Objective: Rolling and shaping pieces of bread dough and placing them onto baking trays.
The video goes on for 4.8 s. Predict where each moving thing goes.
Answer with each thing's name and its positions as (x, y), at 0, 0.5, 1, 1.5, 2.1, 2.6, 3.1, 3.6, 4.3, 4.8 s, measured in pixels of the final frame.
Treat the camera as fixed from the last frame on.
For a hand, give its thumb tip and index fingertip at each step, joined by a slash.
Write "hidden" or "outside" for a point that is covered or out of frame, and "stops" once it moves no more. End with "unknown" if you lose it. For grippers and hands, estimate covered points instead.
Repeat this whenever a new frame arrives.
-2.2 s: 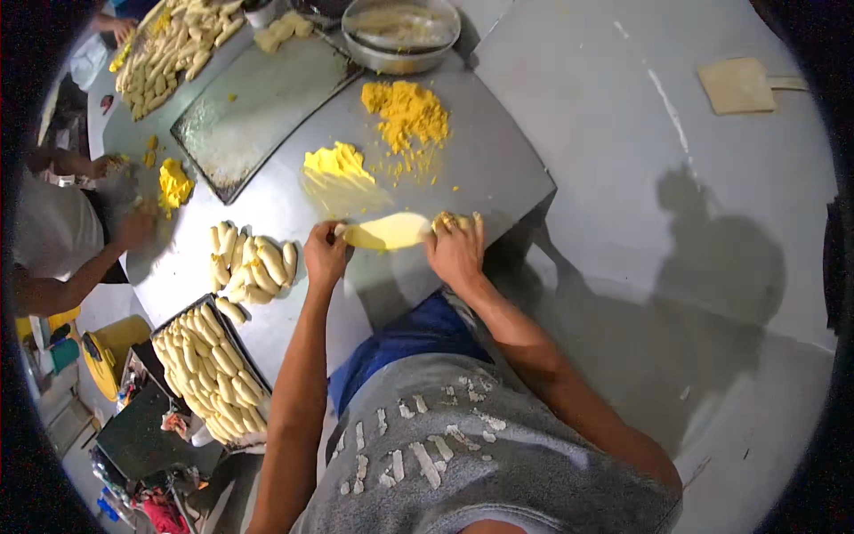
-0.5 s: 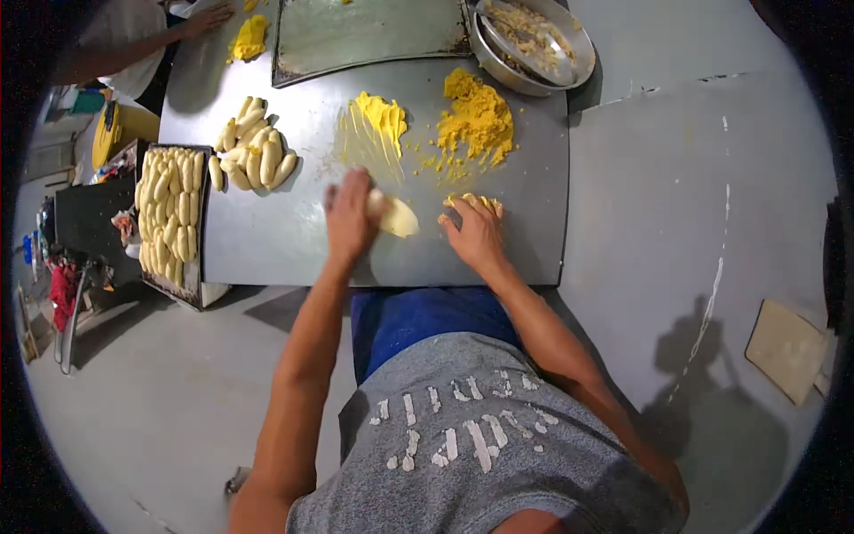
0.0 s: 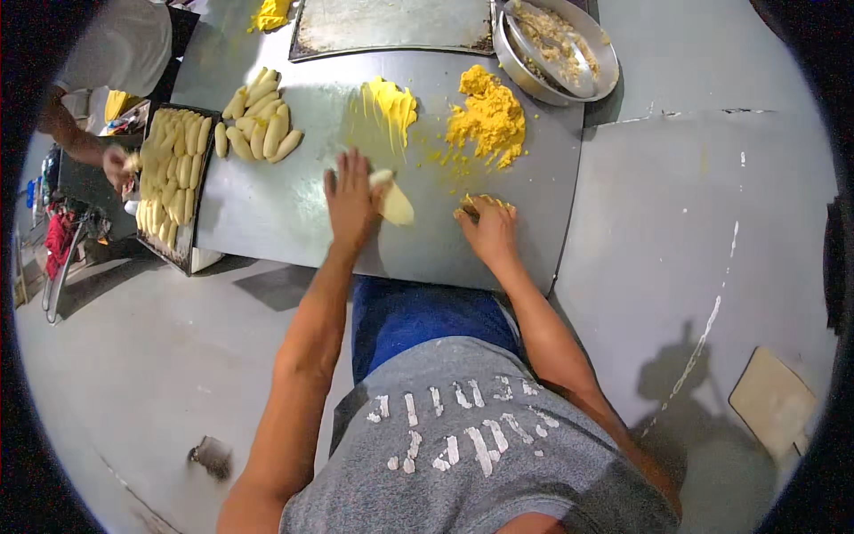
pale dough piece: (388, 198) (396, 186) (411, 218) (362, 184) (295, 139) stops
pale dough piece: hidden hidden hidden outside (337, 79) (375, 180) (355, 167) (366, 170) stops
left hand: (388, 195)/(369, 161) (405, 190)/(382, 155) (416, 226)/(406, 203) outside (333, 61)/(346, 71) (374, 176)/(380, 177) (345, 158)/(349, 152) (337, 145)/(340, 144) (338, 143)/(348, 147) (360, 162)/(346, 132)
right hand: (460, 216)/(467, 204) (460, 207)/(469, 197) (465, 181)/(471, 175) (450, 219)/(459, 209) (360, 161)/(392, 135) (353, 199)/(379, 183) (312, 185)/(350, 166) (468, 155)/(493, 141) (340, 205)/(357, 181) (411, 196)/(427, 176)

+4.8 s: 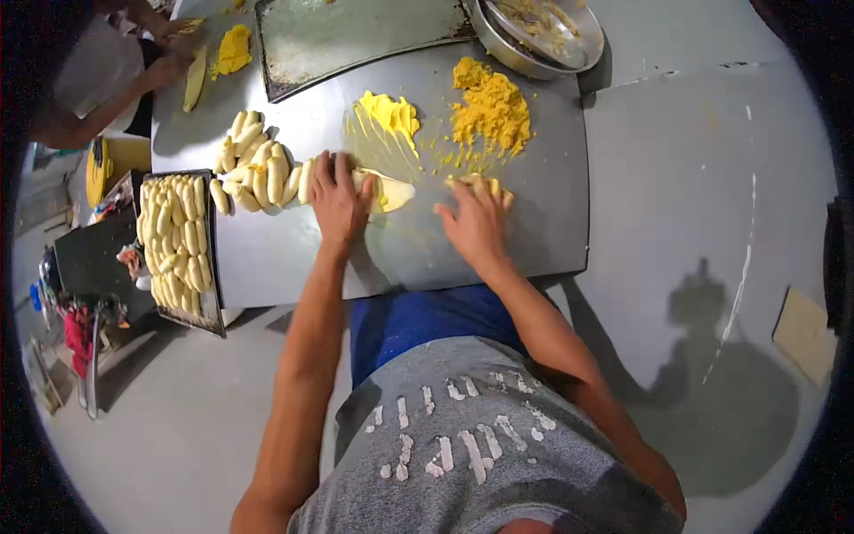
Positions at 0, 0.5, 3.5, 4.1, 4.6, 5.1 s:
pale dough piece: (384, 192) (397, 192) (309, 180) stops
left hand: (372, 186)/(350, 160) (392, 199)/(375, 175) (362, 189)/(365, 181) (356, 188)/(357, 178) (354, 182)/(359, 178) (410, 220)/(389, 195)
right hand: (436, 208)/(446, 184) (483, 214)/(489, 190) (354, 226)/(395, 199) (502, 152)/(509, 137) (384, 241)/(389, 221) (465, 204)/(473, 183)

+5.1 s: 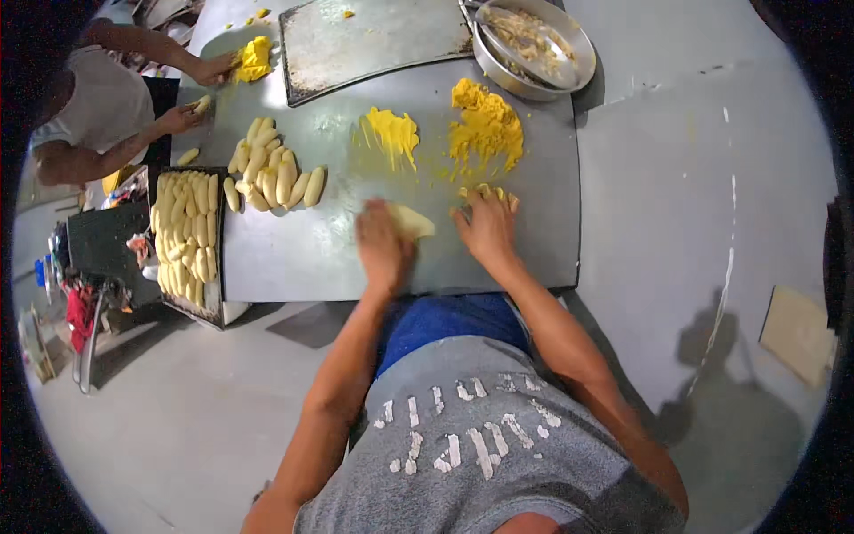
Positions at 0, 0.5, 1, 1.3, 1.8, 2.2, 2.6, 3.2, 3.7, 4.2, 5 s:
pale dough piece: (407, 222) (407, 221) (411, 211) (471, 238) (313, 186) stops
pale dough piece: hidden hidden hidden hidden outside (368, 56) (326, 226) (373, 247) (398, 232) (389, 225) (385, 226)
left hand: (403, 230)/(384, 205) (395, 214)/(373, 192) (418, 220)/(393, 197) (470, 247)/(457, 222) (286, 180)/(274, 169) (326, 119)/(325, 109) (330, 211)/(337, 211) (373, 239)/(373, 233) (383, 221)/(389, 213) (356, 207)/(365, 198) (354, 212)/(357, 202)
right hand: (455, 215)/(463, 196) (471, 212)/(477, 197) (475, 200)/(483, 189) (478, 175)/(482, 166) outside (385, 64)/(386, 62) (381, 177)/(398, 160) (407, 250)/(417, 230) (382, 246)/(415, 226) (411, 244)/(452, 231) (410, 232)/(413, 211)

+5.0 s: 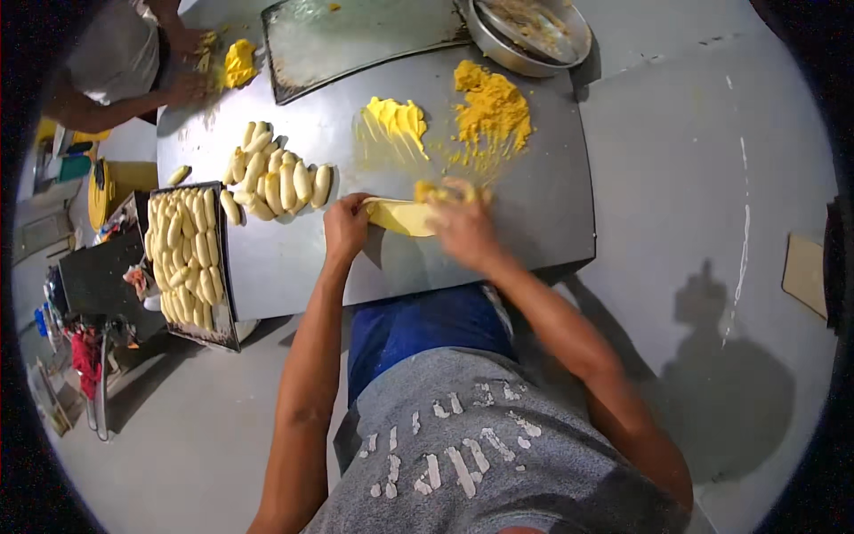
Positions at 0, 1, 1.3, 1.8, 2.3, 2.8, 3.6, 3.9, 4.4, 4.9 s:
pale dough piece: (403, 218) (429, 215) (410, 212) (423, 214) (414, 199) (447, 225) (341, 189) stops
pale dough piece: hidden hidden hidden hidden hidden hidden outside (367, 30) (397, 205) (427, 215)
left hand: (365, 207)/(367, 197) (427, 225)/(401, 204) (401, 203)/(369, 183) (435, 218)/(415, 191) (422, 195)/(386, 179) (453, 234)/(435, 218) outside (361, 29)/(369, 31) (389, 207)/(393, 203) (407, 209)/(405, 202)
right hand: (429, 222)/(430, 199) (453, 223)/(458, 209) (473, 206)/(476, 190) (480, 202)/(482, 187) (477, 193)/(478, 179) (495, 185)/(494, 179) (508, 237)/(509, 230) (419, 166)/(437, 138) (419, 214)/(431, 192) (410, 233)/(441, 204)

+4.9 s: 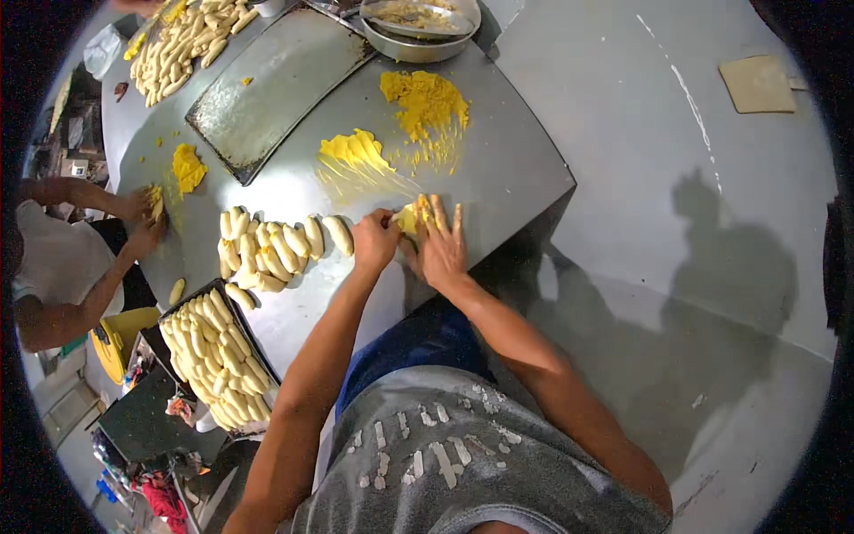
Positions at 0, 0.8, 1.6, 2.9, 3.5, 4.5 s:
pale dough piece: (412, 218) (394, 222) (385, 223) (398, 224) (399, 220) (455, 195)
left hand: (393, 221)/(387, 217) (359, 226)/(355, 220) (351, 223)/(349, 218) (389, 223)/(356, 212) (398, 224)/(370, 214) (476, 205)/(449, 192)
right hand: (406, 241)/(419, 201) (362, 257)/(373, 217) (455, 106)/(455, 90) (410, 214)/(415, 206) (443, 159)/(440, 147) (454, 140)/(448, 134)

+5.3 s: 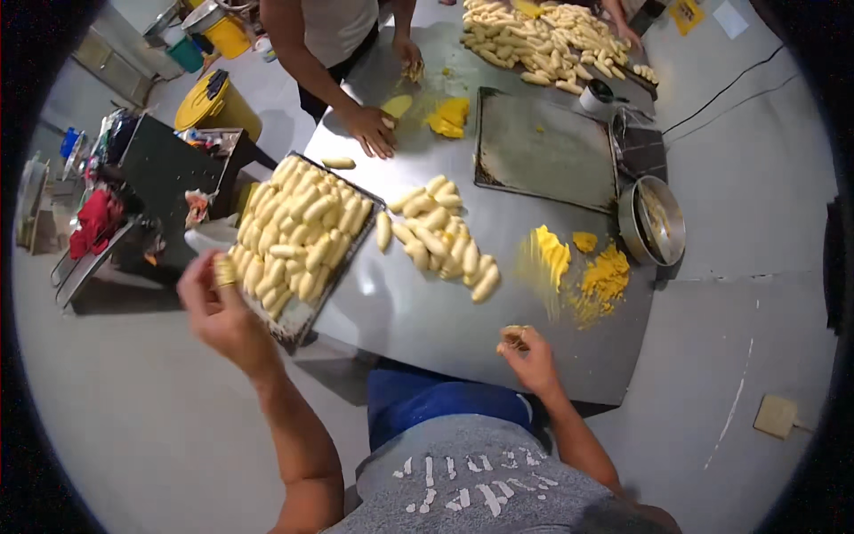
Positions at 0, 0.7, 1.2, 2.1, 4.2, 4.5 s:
crumbly orange-yellow filling heap: (603, 278) (603, 278) (603, 278) (613, 273) (591, 297) (581, 282)
left hand: (218, 267)/(212, 256) (243, 183)/(242, 184) (387, 216)/(387, 208) (500, 291)/(493, 292) (567, 302)/(571, 297) (559, 300)/(564, 296)
right hand: (504, 345)/(509, 331) (320, 295)/(333, 270) (429, 291)/(437, 269) (597, 274)/(604, 267) (590, 305)/(610, 284) (571, 276)/(585, 258)

